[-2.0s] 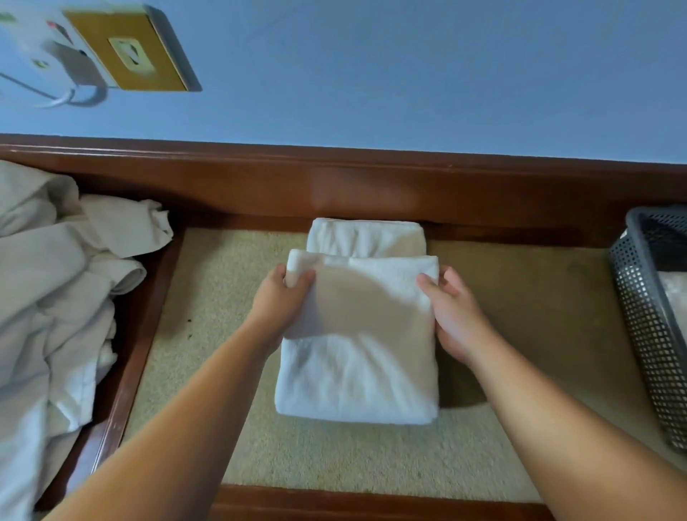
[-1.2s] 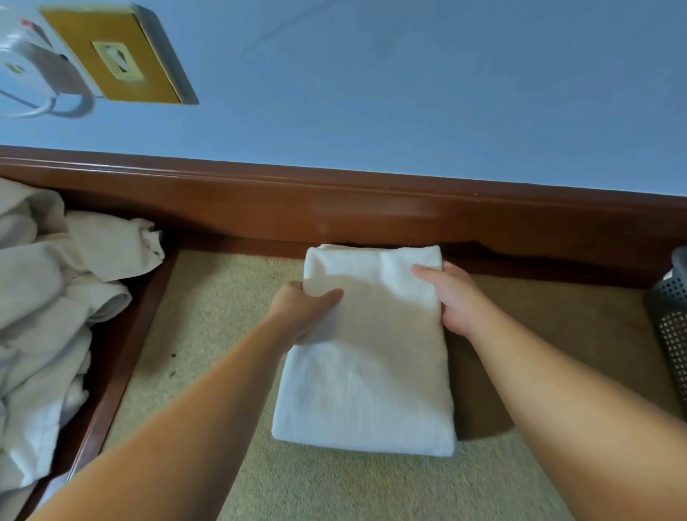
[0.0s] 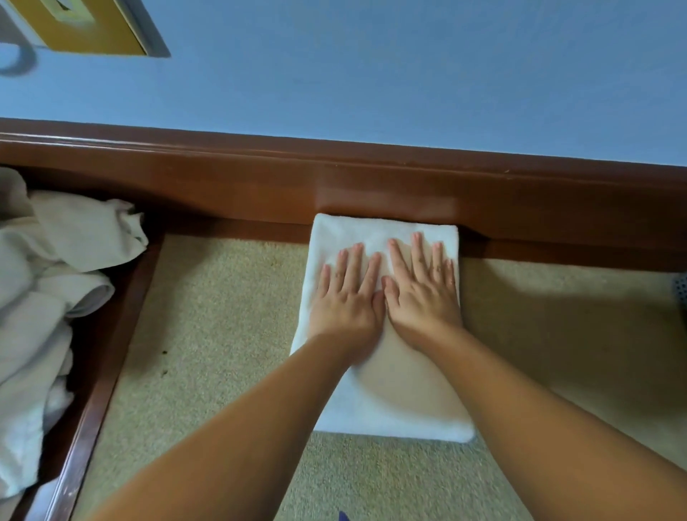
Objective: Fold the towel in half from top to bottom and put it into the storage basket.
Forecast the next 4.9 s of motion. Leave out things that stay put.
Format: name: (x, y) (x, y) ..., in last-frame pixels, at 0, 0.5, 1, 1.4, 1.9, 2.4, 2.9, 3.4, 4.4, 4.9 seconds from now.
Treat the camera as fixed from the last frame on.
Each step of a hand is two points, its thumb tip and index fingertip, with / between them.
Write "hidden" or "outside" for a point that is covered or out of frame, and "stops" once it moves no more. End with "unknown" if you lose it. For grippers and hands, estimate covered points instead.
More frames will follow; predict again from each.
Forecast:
folded white hotel towel with gold lettering: (383, 325) (383, 325) (382, 330) (405, 389) (410, 429) (401, 405) (559, 497) outside outside outside
left hand: (380, 287)/(372, 251) (376, 372)/(355, 323) (311, 437)/(319, 397) (295, 412)/(309, 381) (324, 310)/(327, 314) (354, 377)/(333, 375) (475, 427)/(462, 437) outside outside outside
right hand: (390, 276)/(395, 239) (378, 353)/(386, 309) (447, 454)/(436, 389) (511, 436)/(518, 397) (498, 310)/(497, 294) (462, 361)/(467, 360) (653, 402)/(639, 377) outside outside outside

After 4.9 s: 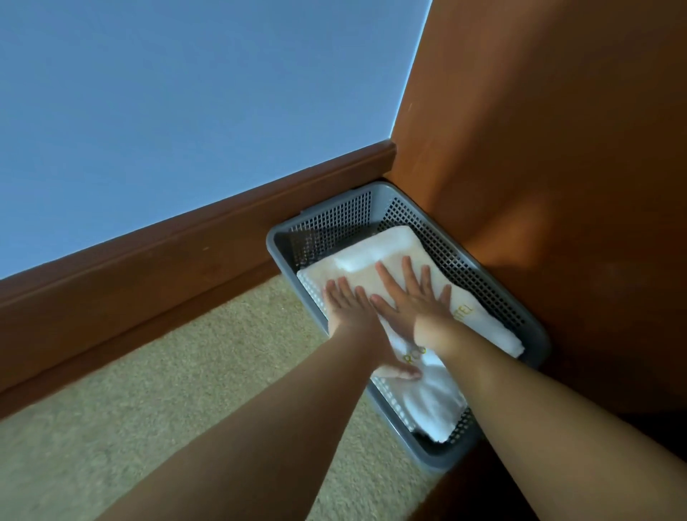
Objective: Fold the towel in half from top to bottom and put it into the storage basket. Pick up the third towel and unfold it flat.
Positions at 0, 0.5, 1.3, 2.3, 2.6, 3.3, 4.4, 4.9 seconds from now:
left hand: (418, 371)/(366, 282) (442, 404)/(385, 317) unknown
right hand: (373, 294)/(383, 263) (389, 322)/(416, 291) unknown

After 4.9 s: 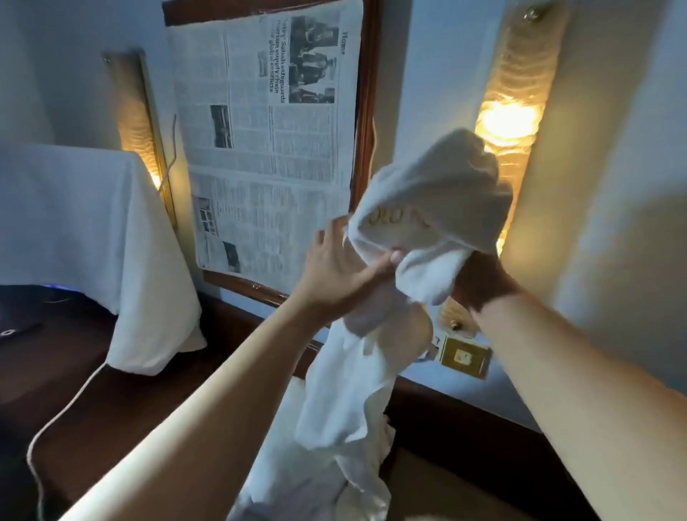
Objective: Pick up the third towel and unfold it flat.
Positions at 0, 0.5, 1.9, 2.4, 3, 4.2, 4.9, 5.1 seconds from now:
loose white hotel towel with gold lettering: (392, 290) (627, 361) outside hidden hidden hidden hidden outside
left hand: (398, 255)/(367, 233) (643, 299)/(622, 278) unknown
right hand: (428, 245)/(424, 232) outside unknown

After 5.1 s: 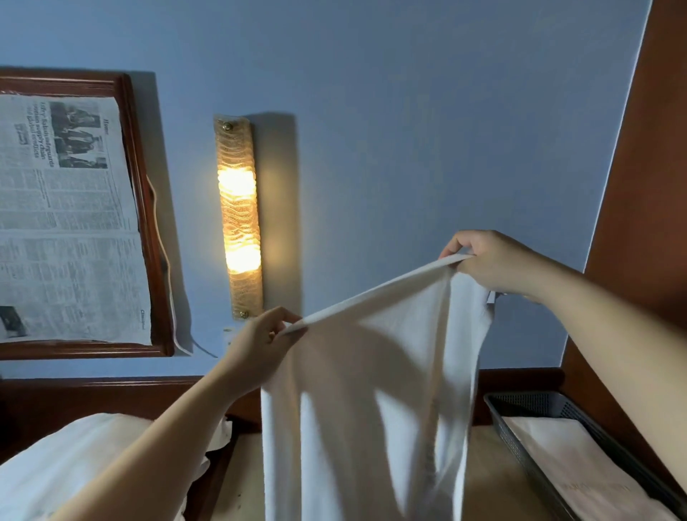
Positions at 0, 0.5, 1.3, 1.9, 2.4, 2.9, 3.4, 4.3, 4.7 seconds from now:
loose white hotel towel with gold lettering: (374, 408) (343, 401) (341, 404) (357, 408) (361, 400) (339, 404) (352, 402) (345, 412) (333, 423)
left hand: (306, 325)/(302, 330) (365, 264)/(351, 268) (356, 281)/(331, 287) (311, 296)/(329, 289) (307, 309)/(295, 326) (334, 263)/(341, 268) (304, 315)/(296, 327) (325, 314)/(311, 305) (309, 320)/(300, 312)
right hand: (460, 263)/(444, 265) (370, 265)/(378, 277) (358, 290)/(363, 292) (363, 312)/(361, 283) (378, 280)/(402, 287) (344, 315)/(348, 286) (381, 277)/(415, 282) (367, 294)/(382, 297) (363, 333)/(365, 312)

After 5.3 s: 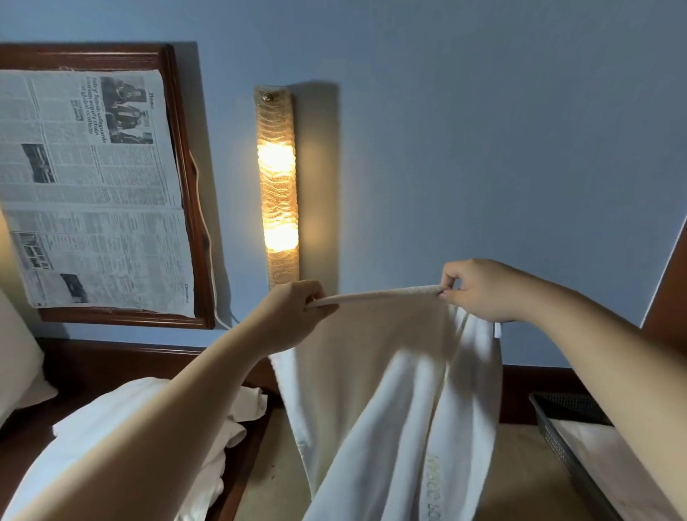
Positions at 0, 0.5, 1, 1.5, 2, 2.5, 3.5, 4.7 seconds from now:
loose white hotel towel with gold lettering: (395, 403) (389, 396) (388, 415) (380, 412) (384, 405) (387, 402) (399, 394) (390, 378)
left hand: (333, 303)/(318, 314) (374, 294)/(356, 297) (383, 300)/(375, 303) (373, 301)/(383, 310) (378, 297)/(393, 309) (383, 302)/(393, 304) (389, 306)/(378, 309) (374, 256)/(368, 283)
right hand: (439, 293)/(450, 298) (411, 284)/(419, 286) (408, 308)/(403, 299) (380, 319)/(385, 320) (384, 292)/(394, 303) (384, 294)/(375, 280) (391, 261)/(389, 265) (429, 232)/(421, 241)

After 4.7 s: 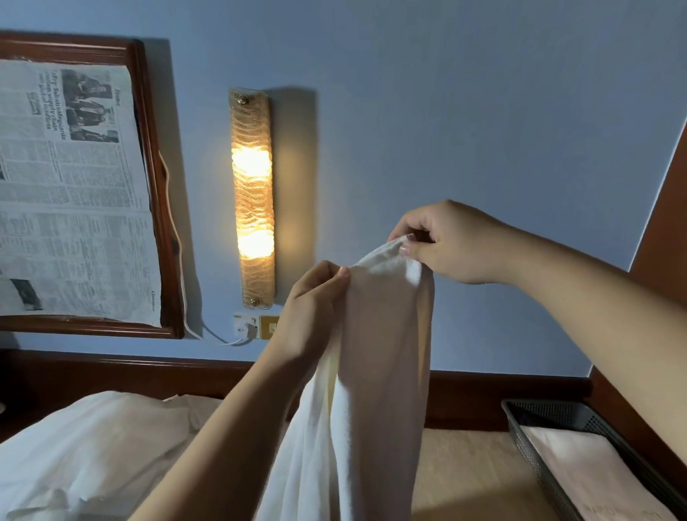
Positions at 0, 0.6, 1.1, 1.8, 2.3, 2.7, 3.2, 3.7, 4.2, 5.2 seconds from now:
loose white hotel towel with gold lettering: (360, 397) (329, 429) (329, 423) (414, 447) (421, 468) (427, 473) (402, 438) (397, 442) (413, 424) (366, 421)
left hand: (346, 269)/(339, 297) (302, 371)/(295, 399) (243, 302)/(258, 318) (431, 294)/(416, 302) (429, 315)/(463, 308) (434, 306)/(444, 298) (435, 271)/(444, 264) (424, 286)/(432, 277) (403, 245)/(376, 259) (270, 267)/(254, 268)
right hand: (403, 245)/(395, 254) (363, 258)/(347, 266) (409, 239)/(394, 240) (428, 261)/(413, 271) (450, 269)/(434, 270) (463, 269)/(463, 248) (401, 342)/(427, 315) (410, 348)/(420, 358) (430, 276)/(433, 302) (429, 342)/(466, 343)

